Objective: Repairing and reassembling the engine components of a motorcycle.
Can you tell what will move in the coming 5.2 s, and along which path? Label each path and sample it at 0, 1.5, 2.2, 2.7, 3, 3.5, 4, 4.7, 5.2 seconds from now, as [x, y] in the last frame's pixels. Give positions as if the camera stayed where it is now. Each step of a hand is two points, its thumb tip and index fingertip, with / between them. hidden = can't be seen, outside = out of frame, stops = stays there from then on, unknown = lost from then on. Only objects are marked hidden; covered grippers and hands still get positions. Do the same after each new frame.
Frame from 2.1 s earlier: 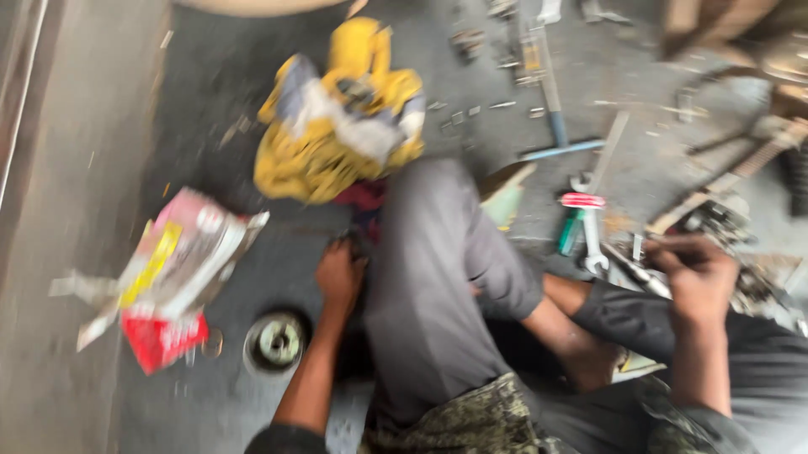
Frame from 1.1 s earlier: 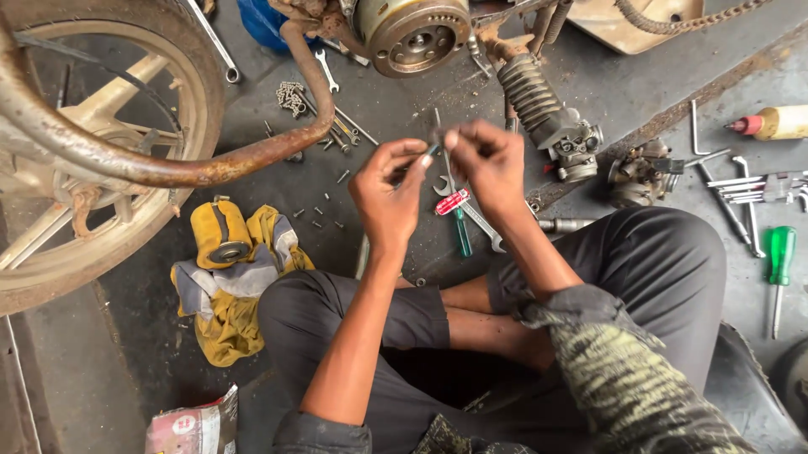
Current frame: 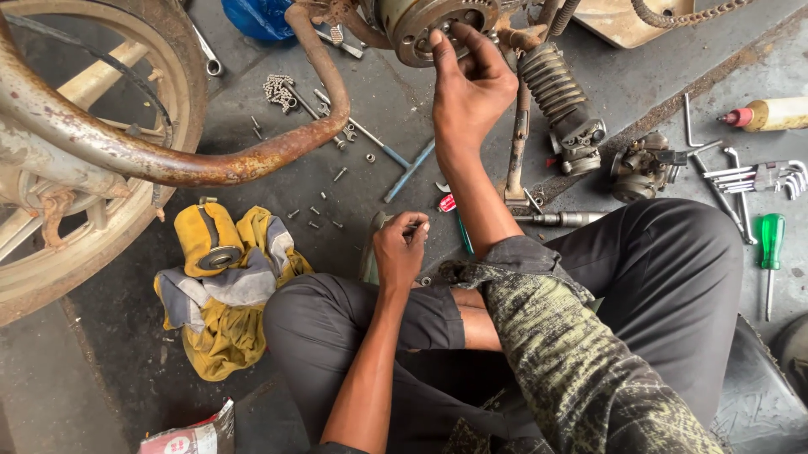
small metal nut: hidden hidden [452, 33] [442, 24] [441, 22] [435, 25] [437, 27] [439, 26] [450, 18]
right hand: [437, 34]/[452, 26] [454, 134]/[460, 128] [450, 44]/[462, 30] [438, 31]/[451, 27] [439, 30]/[448, 18] [435, 31]/[443, 26] [438, 35]/[446, 21] [442, 33]/[446, 16] [449, 16]/[450, 39]

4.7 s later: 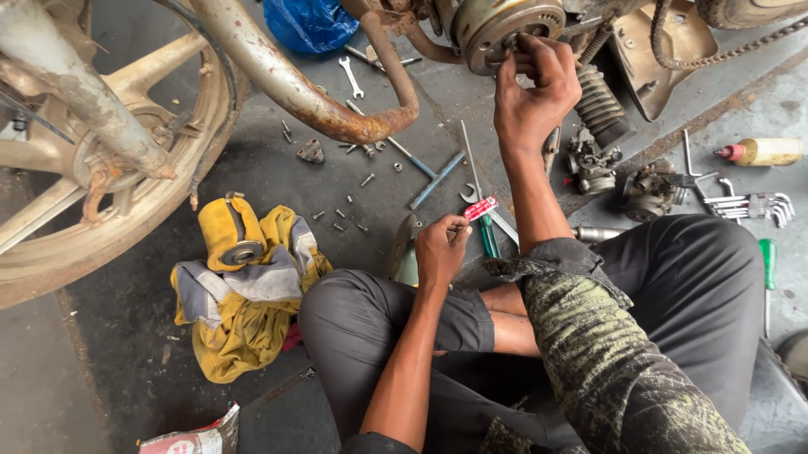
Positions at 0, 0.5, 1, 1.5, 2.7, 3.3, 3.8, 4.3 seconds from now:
yellow and grey cloth: [246, 293] [246, 293] [246, 293] [246, 293] [237, 297] [221, 300] [221, 295] [243, 269]
left hand: [470, 227]/[465, 222] [472, 228]/[467, 223] [471, 225]/[466, 222] [423, 210]/[423, 209] [196, 349]/[192, 345] [230, 349]/[205, 347] [232, 344]/[203, 342] [307, 320]/[274, 316]
right hand: [513, 50]/[521, 34] [519, 35]/[514, 57] [510, 37]/[517, 56] [521, 32]/[506, 60] unknown

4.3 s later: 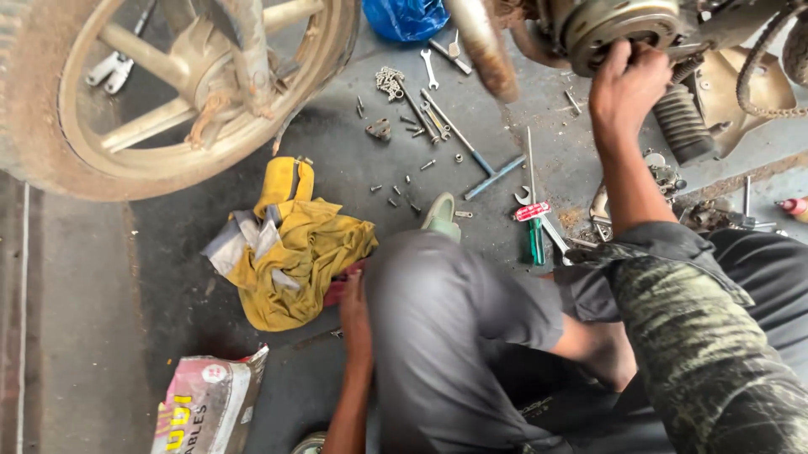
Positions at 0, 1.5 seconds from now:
left hand: [352, 294]/[323, 283] [432, 199]/[431, 197]
right hand: [629, 52]/[625, 63] [695, 51]/[660, 73]

